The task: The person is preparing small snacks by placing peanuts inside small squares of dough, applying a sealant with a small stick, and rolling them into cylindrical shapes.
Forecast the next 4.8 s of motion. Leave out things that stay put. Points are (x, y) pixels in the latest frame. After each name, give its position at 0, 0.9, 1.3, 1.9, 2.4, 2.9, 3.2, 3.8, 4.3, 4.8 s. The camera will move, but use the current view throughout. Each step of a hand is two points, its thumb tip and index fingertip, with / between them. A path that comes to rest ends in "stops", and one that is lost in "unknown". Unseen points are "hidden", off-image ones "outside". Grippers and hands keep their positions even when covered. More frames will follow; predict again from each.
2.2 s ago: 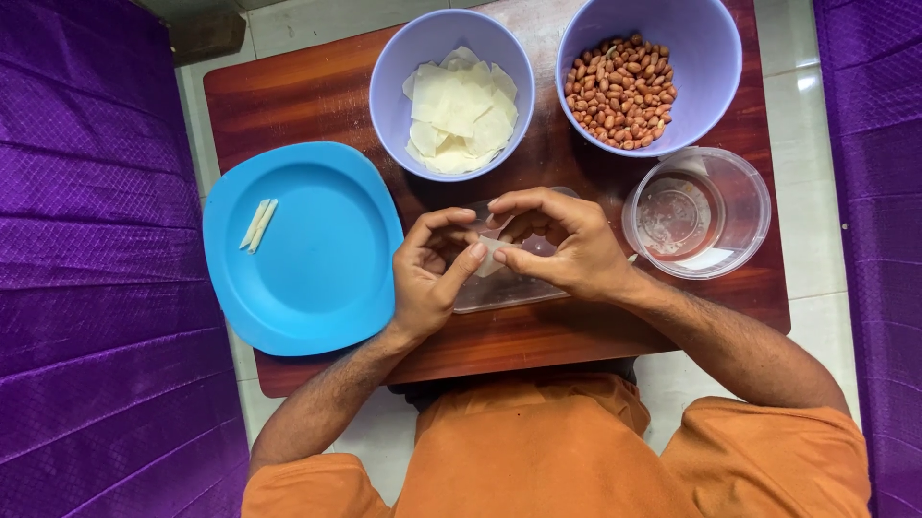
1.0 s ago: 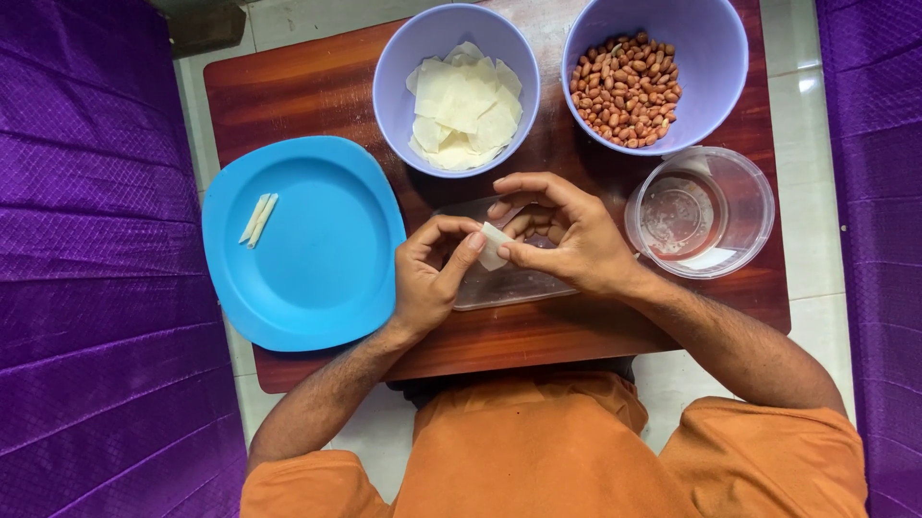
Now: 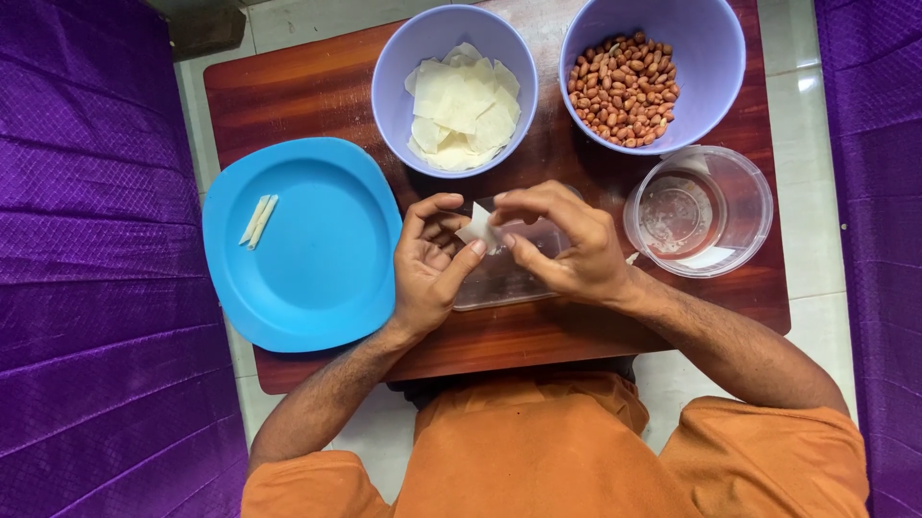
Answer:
small white dough square: (480, 229) (494, 243) (497, 248) (501, 257) (502, 254) (501, 234) stops
left hand: (481, 244)/(457, 200) (483, 241)/(463, 215) (483, 240)/(469, 217) (493, 258)/(505, 229) (508, 260)/(510, 225) (520, 280)/(522, 274) (534, 181)/(535, 170) (546, 94)/(552, 89) (544, 97)/(550, 98) (548, 83)/(555, 88)
right hand: (504, 234)/(497, 200) (511, 234)/(497, 183) (510, 251)/(498, 225) (512, 229)/(500, 209) (516, 218)/(499, 195) (539, 244)/(521, 220) (630, 115)/(622, 88) (607, 86)/(595, 91) (595, 85)/(593, 97) (605, 78)/(599, 89)

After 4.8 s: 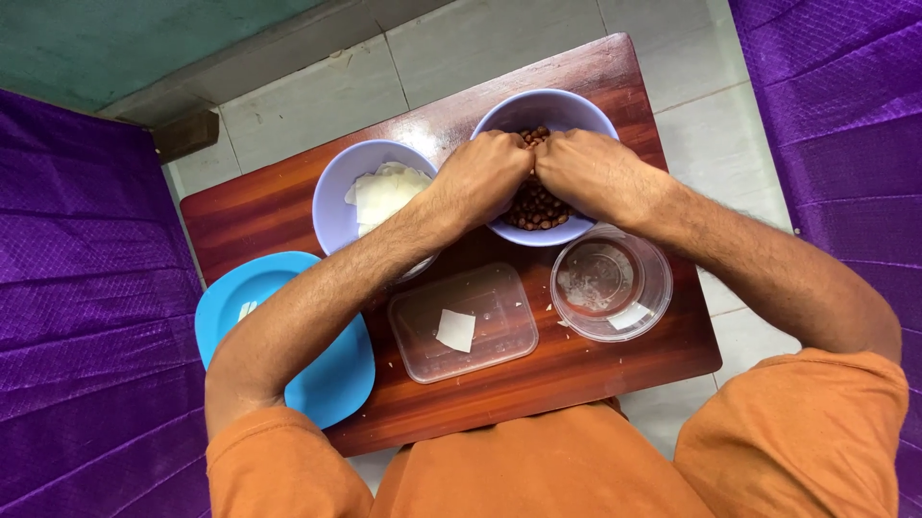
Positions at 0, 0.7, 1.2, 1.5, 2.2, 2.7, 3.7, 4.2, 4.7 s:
left hand: (508, 164)/(516, 166) (523, 182)/(530, 157) (516, 164)/(528, 155) (499, 248)/(497, 238) (471, 352)/(466, 340) (463, 345)/(455, 338) stops
right hand: (562, 159)/(558, 167) (574, 147)/(572, 155) (575, 181)/(568, 166) (570, 186)/(569, 188) (483, 350)/(468, 342) (475, 337)/(470, 332) (477, 341)/(471, 339) (472, 342)/(472, 334) (470, 338)/(471, 334)

